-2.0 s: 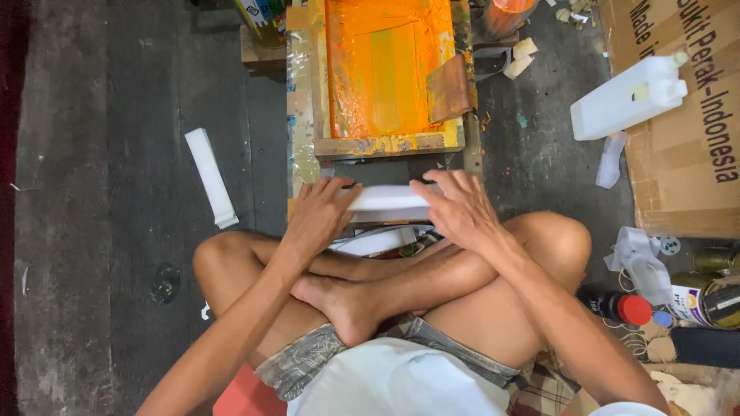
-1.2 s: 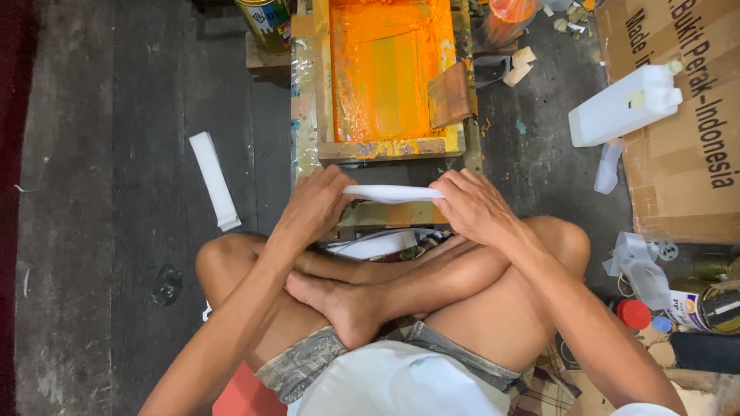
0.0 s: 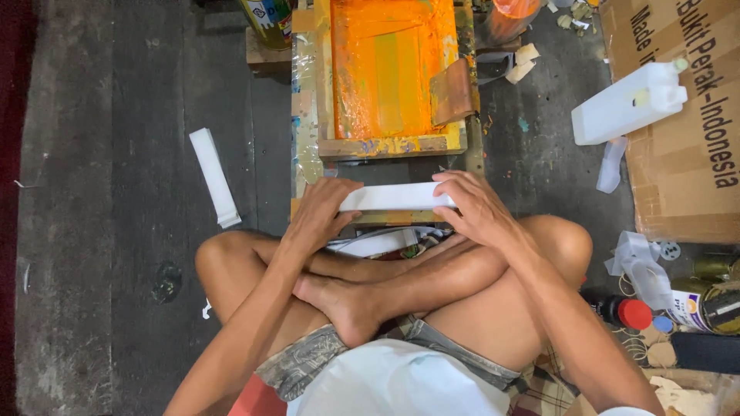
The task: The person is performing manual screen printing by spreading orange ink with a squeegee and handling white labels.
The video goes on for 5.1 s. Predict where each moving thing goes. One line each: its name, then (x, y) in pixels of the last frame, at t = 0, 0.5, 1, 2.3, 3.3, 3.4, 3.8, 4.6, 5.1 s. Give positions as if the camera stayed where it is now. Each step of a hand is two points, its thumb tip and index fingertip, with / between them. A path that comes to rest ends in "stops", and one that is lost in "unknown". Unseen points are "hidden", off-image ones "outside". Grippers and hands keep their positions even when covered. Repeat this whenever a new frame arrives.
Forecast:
wooden squeegee: (452, 92) (452, 92) (419, 56) (395, 101) (388, 89) (389, 104) (389, 95) (386, 58) (387, 108)
left hand: (359, 214)/(365, 187) (356, 192)/(352, 165) (362, 86)/(362, 64) (376, 126)/(368, 92) (360, 100)/(370, 87) (361, 112)/(370, 99) (373, 115)/(363, 91) (360, 74)/(365, 60) (369, 124)/(365, 106)
right hand: (437, 209)/(436, 194) (446, 175)/(463, 146) (428, 78)/(433, 61) (408, 121)/(421, 73) (405, 96)/(400, 89) (406, 106)/(401, 101) (402, 114)/(413, 69) (405, 66)/(395, 57) (410, 118)/(408, 102)

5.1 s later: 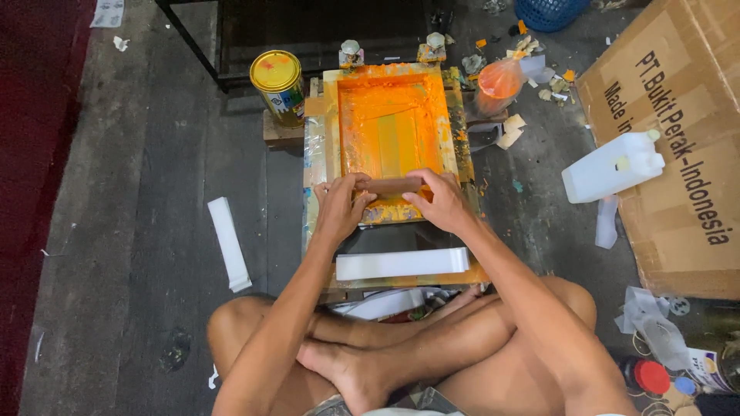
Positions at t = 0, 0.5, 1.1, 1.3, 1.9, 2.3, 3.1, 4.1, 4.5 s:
wooden squeegee: (390, 186) (386, 133) (387, 146) (390, 174) (384, 144) (385, 116) (389, 172) (383, 140) (389, 184)
left hand: (372, 196)/(368, 180) (369, 147)/(355, 114) (366, 149)/(369, 140) (368, 181)/(366, 168) (369, 155)/(356, 133) (366, 123)/(364, 112) (372, 186)/(363, 159) (358, 148)/(364, 133) (370, 196)/(366, 178)
right hand: (410, 192)/(409, 178) (400, 144)/(407, 104) (406, 146)/(396, 136) (407, 172)/(399, 168) (396, 151)/(401, 116) (397, 121)/(394, 103) (400, 181)/(408, 143) (397, 142)/(395, 131) (402, 193)/(406, 174)

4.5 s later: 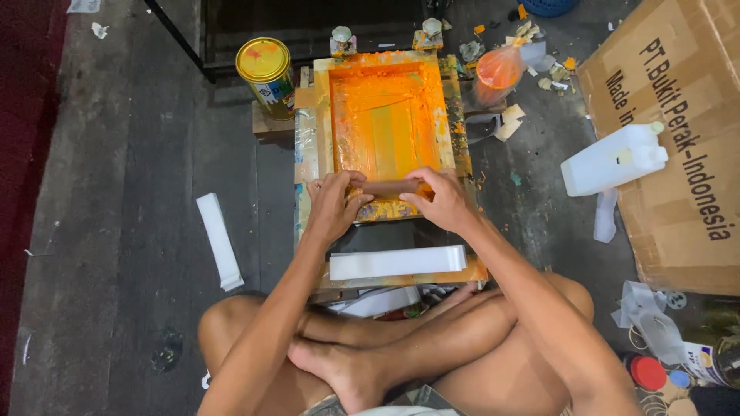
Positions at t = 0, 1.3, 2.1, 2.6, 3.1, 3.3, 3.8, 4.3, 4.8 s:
wooden squeegee: (390, 187) (386, 171) (381, 111) (386, 163) (382, 146) (381, 116) (379, 128) (385, 162) (380, 108)
left hand: (370, 199)/(365, 180) (361, 178)/(367, 165) (362, 126)/(360, 109) (363, 167)/(366, 156) (366, 161)/(356, 134) (360, 130)/(356, 113) (361, 131)/(355, 121) (367, 178)/(359, 149) (365, 125)/(357, 107)
right hand: (403, 196)/(408, 177) (407, 170)/(401, 165) (396, 116)/(396, 81) (400, 166)/(394, 156) (397, 154)/(401, 119) (398, 128)/(404, 87) (395, 134)/(393, 122) (400, 174)/(402, 137) (396, 117)/(399, 78)

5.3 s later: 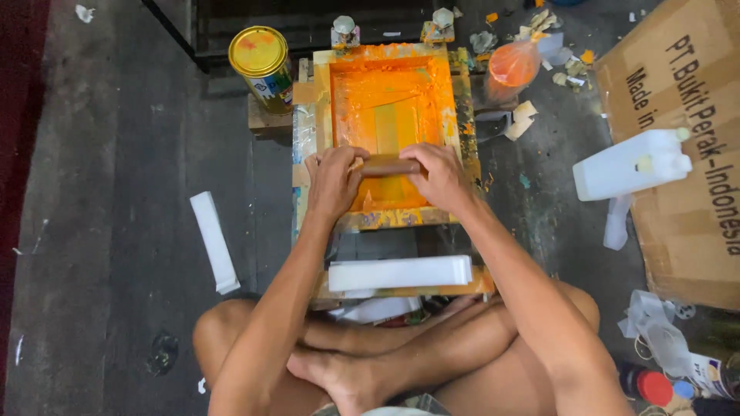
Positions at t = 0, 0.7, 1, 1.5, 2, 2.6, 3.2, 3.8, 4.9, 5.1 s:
wooden squeegee: (390, 168) (384, 140) (384, 105) (385, 170) (387, 167) (387, 104) (387, 187) (383, 114) (390, 193) (390, 184)
left hand: (360, 170)/(367, 157) (366, 155)/(351, 114) (364, 119)/(360, 106) (357, 173)/(366, 161) (367, 182)/(353, 144) (360, 112)/(366, 101) (362, 194)/(370, 183) (363, 138)/(353, 94) (370, 199)/(370, 181) (372, 196)/(368, 169)
right hand: (407, 162)/(400, 163) (401, 152)/(407, 107) (405, 115)/(407, 76) (403, 165)/(396, 163) (406, 176)/(410, 136) (401, 111)/(399, 96) (403, 192)/(398, 172) (407, 130)/(409, 88) (410, 200)/(406, 176) (409, 194)/(408, 160)

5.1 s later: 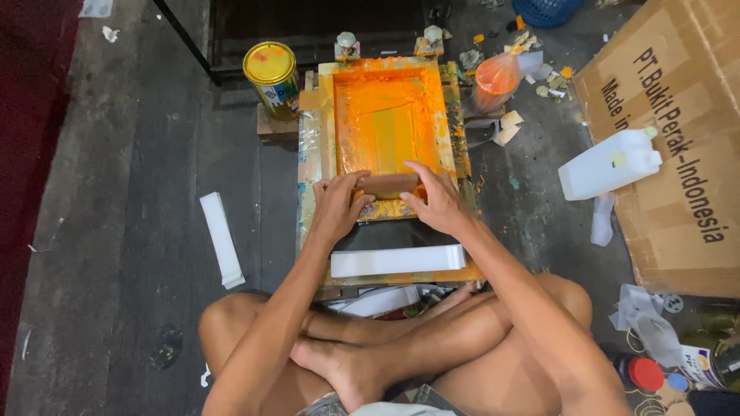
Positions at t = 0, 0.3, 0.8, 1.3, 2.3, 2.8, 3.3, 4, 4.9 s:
wooden squeegee: (388, 185) (384, 151) (381, 111) (385, 171) (444, 157) (434, 149) stops
orange-inked screen printing frame: (386, 136) (386, 136) (386, 136) (386, 136) (386, 136) (382, 131) (383, 94) (386, 117) (372, 123)
single translucent white label strip: hidden hidden hidden hidden hidden hidden (387, 174) (406, 207) (177, 202)
left hand: (372, 197)/(368, 172) (368, 168)/(356, 135) (364, 122)/(359, 105) (358, 179)/(362, 162) (376, 200)/(350, 169) (345, 216)/(316, 169) (338, 139)/(273, 88) (345, 185)/(305, 139) (186, 205)/(200, 217)
right hand: (407, 195)/(406, 163) (397, 165)/(405, 124) (399, 122)/(398, 99) (408, 169)/(399, 163) (441, 170)/(457, 153) (447, 187)/(457, 185) (402, 219)/(400, 205) (448, 212)/(442, 215) (202, 246)/(200, 241)

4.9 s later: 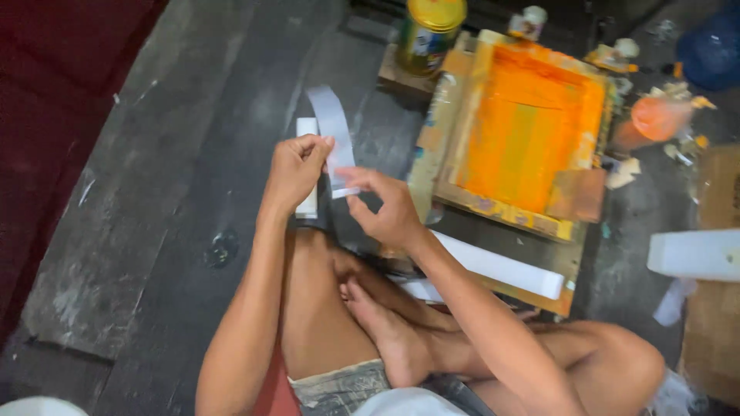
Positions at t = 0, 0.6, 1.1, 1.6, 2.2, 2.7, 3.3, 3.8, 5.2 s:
single translucent white label strip: (335, 139) (322, 166) (318, 160) stops
single translucent white label strip: hidden hidden hidden hidden hidden (487, 256) (505, 254) (518, 262) (543, 256)
left hand: (326, 140)/(334, 157) (299, 168)/(299, 168) (311, 165)/(308, 162) (311, 159)/(308, 152) (462, 253)/(468, 229) (471, 244)/(469, 242) (464, 232)/(466, 229) (506, 258)/(508, 268) (471, 245)/(480, 248)
right hand: (346, 195)/(345, 188) (330, 177)/(331, 173) (335, 178)/(333, 168) (343, 168)/(345, 157) (506, 258)/(510, 242) (499, 264)/(504, 250) (547, 272)/(543, 264) (549, 266)/(542, 255) (605, 272)/(635, 248)

